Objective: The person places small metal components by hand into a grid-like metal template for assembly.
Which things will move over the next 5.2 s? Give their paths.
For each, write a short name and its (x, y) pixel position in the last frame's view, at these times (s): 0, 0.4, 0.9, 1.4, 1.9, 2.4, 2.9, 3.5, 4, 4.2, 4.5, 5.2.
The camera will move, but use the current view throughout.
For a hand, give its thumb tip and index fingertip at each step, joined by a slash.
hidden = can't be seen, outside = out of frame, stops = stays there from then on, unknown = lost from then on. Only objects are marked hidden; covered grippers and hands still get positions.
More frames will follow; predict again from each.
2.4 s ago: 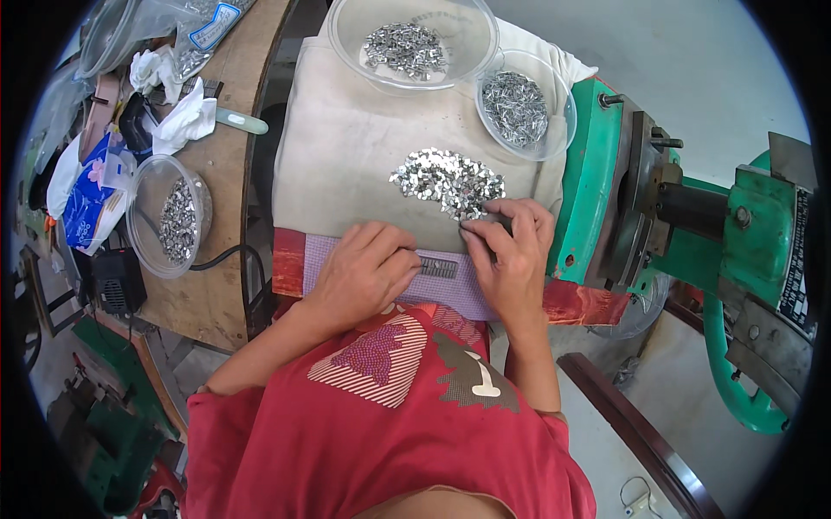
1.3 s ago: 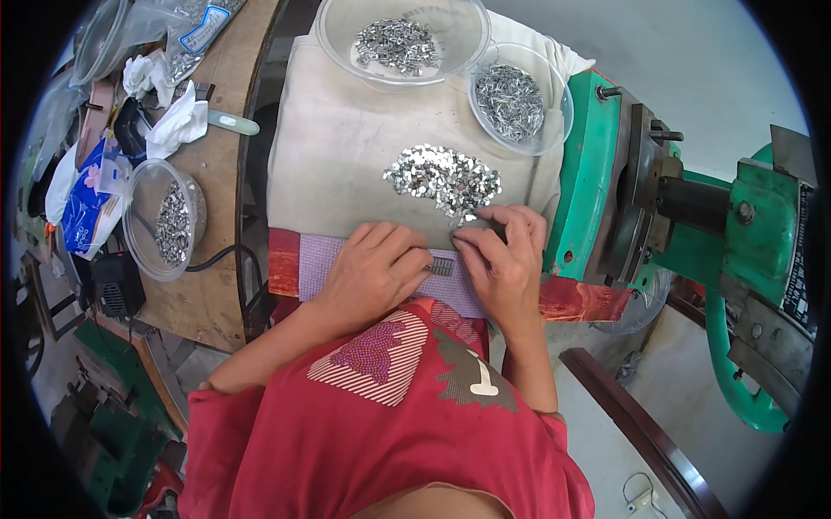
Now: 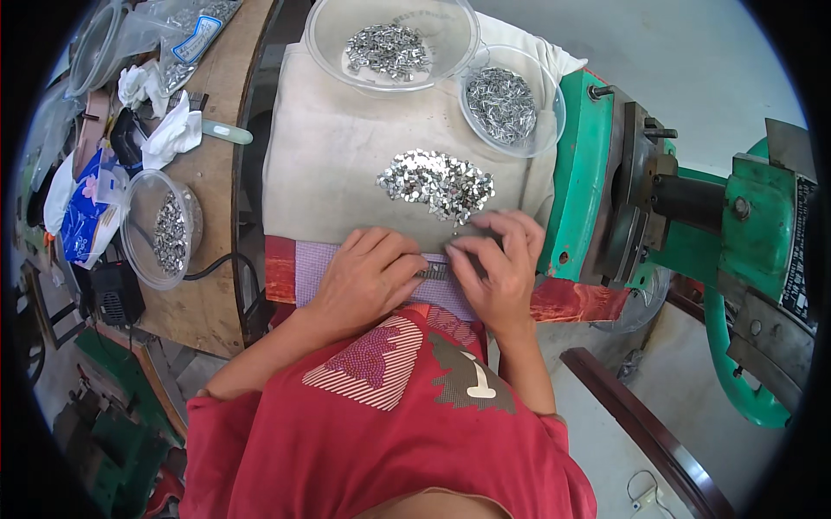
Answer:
dark grid-like metal template strip: (431, 270) (431, 269) (431, 270) (434, 271) (431, 270) (429, 270) (429, 270) (423, 267) (422, 270) (414, 269) (409, 267) (405, 247)
left hand: (411, 282)/(414, 268) (413, 283)/(417, 273) (415, 278)/(415, 264) (418, 277)/(426, 264) (416, 280)/(421, 264) (403, 284)/(411, 272) (405, 281)/(412, 266) (397, 282)/(403, 266) (398, 282)/(403, 262) (380, 283)/(385, 256) (365, 285)/(382, 261) (357, 259)/(361, 237)
right hand: (454, 249)/(460, 241) (459, 262)/(464, 252) (460, 251)/(466, 240) (453, 280)/(457, 270) (449, 280)/(454, 270) (444, 284)/(450, 272) (445, 283)/(449, 272) (432, 284)/(431, 272) (454, 280)/(456, 269) (453, 282)/(455, 271) (451, 279)/(453, 268) (445, 271)/(455, 251)

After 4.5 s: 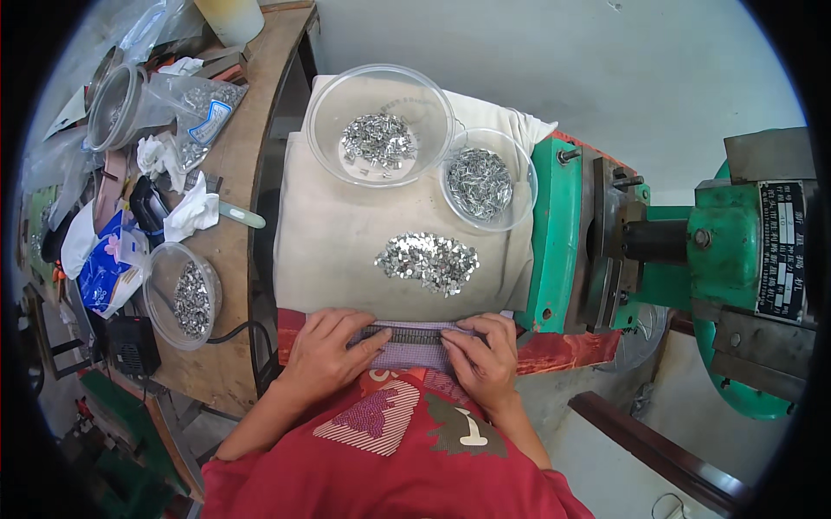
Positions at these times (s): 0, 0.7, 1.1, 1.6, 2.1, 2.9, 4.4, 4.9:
dark grid-like metal template strip: (408, 335) (403, 317) (403, 315) (404, 314) (402, 313) (403, 314) (403, 321) (404, 321)
left hand: (369, 353)/(383, 331) (361, 329)/(363, 310) (363, 326)/(363, 304) (365, 327)/(363, 307) (380, 323)/(360, 306) (362, 326)/(360, 307) (363, 332)/(360, 312) (364, 336)/(362, 315)
right hand: (447, 343)/(448, 334) (442, 336)/(449, 318) (441, 331)/(447, 313) (442, 330)/(449, 311) (441, 330)/(447, 311) (440, 331)/(449, 311) (452, 336)/(455, 327) (451, 338)/(450, 330)

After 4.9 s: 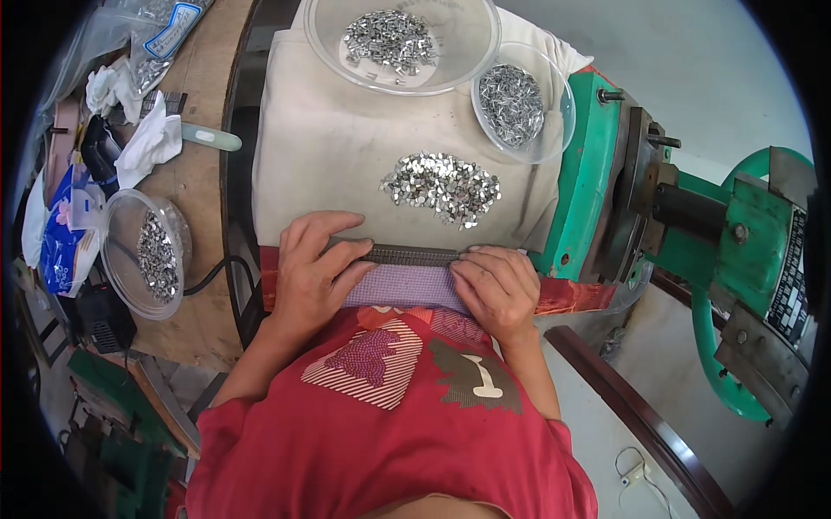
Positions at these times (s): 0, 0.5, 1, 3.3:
right hand: (457, 273)/(459, 266) (465, 264)/(468, 254) (469, 257)/(468, 252) (455, 263)/(457, 254)

